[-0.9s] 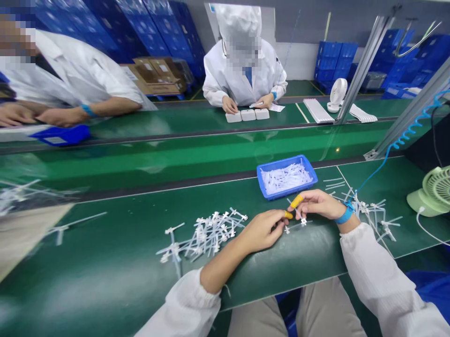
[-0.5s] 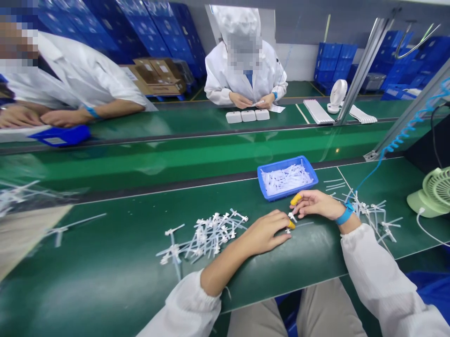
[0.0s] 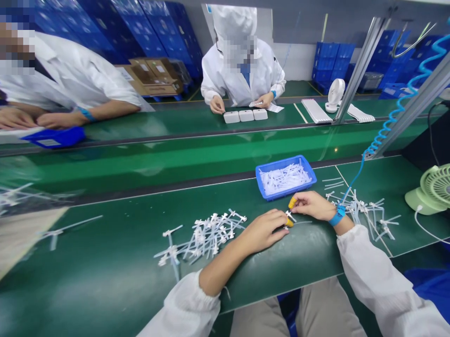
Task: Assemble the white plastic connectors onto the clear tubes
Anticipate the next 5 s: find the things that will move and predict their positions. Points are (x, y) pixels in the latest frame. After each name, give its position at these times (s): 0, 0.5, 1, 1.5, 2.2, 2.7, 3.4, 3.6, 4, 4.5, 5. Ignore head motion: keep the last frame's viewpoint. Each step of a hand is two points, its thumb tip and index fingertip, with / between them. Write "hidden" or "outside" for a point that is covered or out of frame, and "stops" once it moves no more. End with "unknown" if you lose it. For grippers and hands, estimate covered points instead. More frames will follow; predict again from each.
short clear tube: hidden hidden hidden hidden (299, 175) (287, 200) (287, 214) (286, 214) (285, 214) hidden hidden
left hand: (290, 231)/(291, 230) (289, 228)/(289, 226) (286, 222)/(290, 219) (289, 226)/(293, 227) (286, 219)/(289, 219) (285, 220)/(287, 217) (281, 220)/(283, 200) (281, 220)/(284, 201) (281, 221)/(281, 210) (282, 220)/(280, 214) (283, 220)/(283, 211)
right hand: (291, 213)/(291, 209) (294, 210)/(293, 210) (295, 200)/(293, 201) (293, 180)/(292, 184) (300, 178)/(299, 174) (287, 202)/(280, 196) (287, 214)/(288, 214) (286, 214)/(287, 214) (286, 215)/(280, 211) (284, 214)/(286, 215) (285, 216)/(284, 216)

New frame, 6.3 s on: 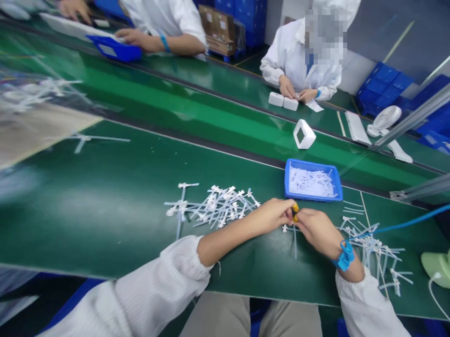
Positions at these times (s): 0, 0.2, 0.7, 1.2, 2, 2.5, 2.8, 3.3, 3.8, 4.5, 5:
white connector with clear tubes: (294, 225) (296, 225) (296, 227) (296, 223) (301, 218) (299, 216) (300, 220) (301, 221) (300, 220) (301, 225) (300, 217)
left hand: (291, 222)/(295, 219) (293, 223)/(294, 219) (292, 223)/(293, 220) (294, 222)/(294, 218) (301, 221)/(295, 219) (297, 215)/(291, 216) (299, 219)/(291, 218) (300, 220)/(299, 219) (298, 217)/(298, 219) (297, 225)/(299, 224) (296, 219)/(295, 220)
right hand: (297, 223)/(297, 229) (300, 224)/(298, 227) (297, 223)/(296, 229) (299, 221)/(297, 224) (311, 205)/(300, 218) (306, 225)/(301, 216) (305, 221)/(300, 218) (304, 223)/(301, 203) (302, 222)/(296, 204) (303, 228)/(296, 206) (304, 220)/(298, 206)

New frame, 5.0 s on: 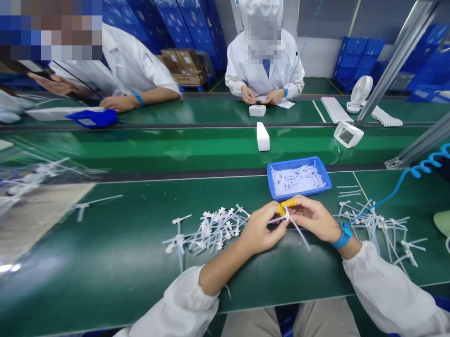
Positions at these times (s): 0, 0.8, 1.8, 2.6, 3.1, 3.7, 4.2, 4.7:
white connector with clear tubes: (288, 216) (287, 208) (395, 228) hidden hidden hidden hidden hidden
white connector with clear tubes: (284, 231) (284, 231) (298, 229) (293, 233) (291, 230) (292, 225) stops
short clear tube: hidden hidden hidden hidden (302, 173) (297, 184) (297, 222) (297, 224)
left hand: (285, 219)/(284, 220) (283, 209)/(284, 211) (292, 231)/(300, 231) (290, 231)/(301, 235) (290, 227)/(301, 229) (292, 226)/(293, 224) (291, 228)/(290, 225) (291, 229)/(290, 221)
right hand: (289, 218)/(282, 206) (287, 210)/(283, 207) (404, 223)/(401, 226) (298, 182)/(294, 185) (306, 177)/(298, 176) (298, 185)/(297, 187) (298, 219)/(297, 222) (301, 222)/(299, 226)

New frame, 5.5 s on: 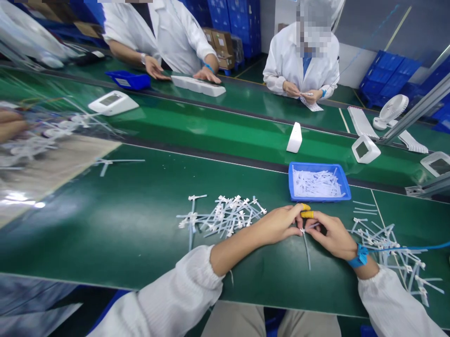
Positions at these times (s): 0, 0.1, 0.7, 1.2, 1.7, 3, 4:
left hand: (303, 235)/(309, 214) (302, 235)/(309, 215) (303, 235)/(306, 219) (303, 235)/(307, 218) (304, 235)/(304, 220) (305, 235)/(302, 224) (307, 237)/(308, 231)
right hand: (307, 229)/(301, 223) (307, 229)/(301, 223) (307, 230)/(300, 224) (307, 231)/(299, 231) (305, 231)/(303, 228) (306, 230)/(305, 237) (321, 217)/(314, 221)

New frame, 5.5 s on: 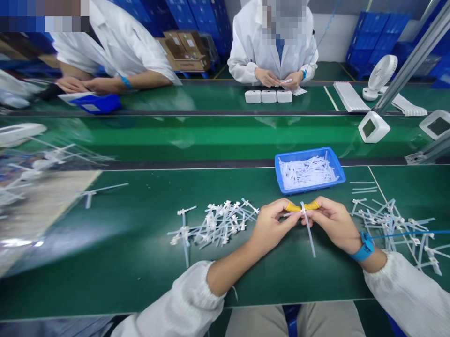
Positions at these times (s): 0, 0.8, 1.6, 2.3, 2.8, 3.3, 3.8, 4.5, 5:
left hand: (302, 213)/(300, 217) (300, 216)/(300, 218) (302, 212)/(296, 223) (301, 215)/(299, 220) (301, 217)/(298, 224) (300, 222)/(301, 223) (300, 214)/(298, 218) stops

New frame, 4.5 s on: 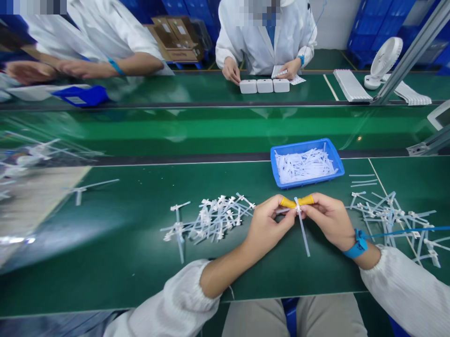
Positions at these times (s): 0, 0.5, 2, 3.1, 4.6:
white connector with clear tubes: (298, 210) (298, 210) (301, 208) (394, 242) hidden
left hand: (296, 210)/(294, 215) (297, 211)/(293, 215) (296, 209)/(299, 213) (307, 234)/(319, 227) unknown
right hand: (300, 207)/(297, 209) (301, 208)/(299, 215) (304, 204)/(299, 202) (404, 247)/(389, 254) unknown

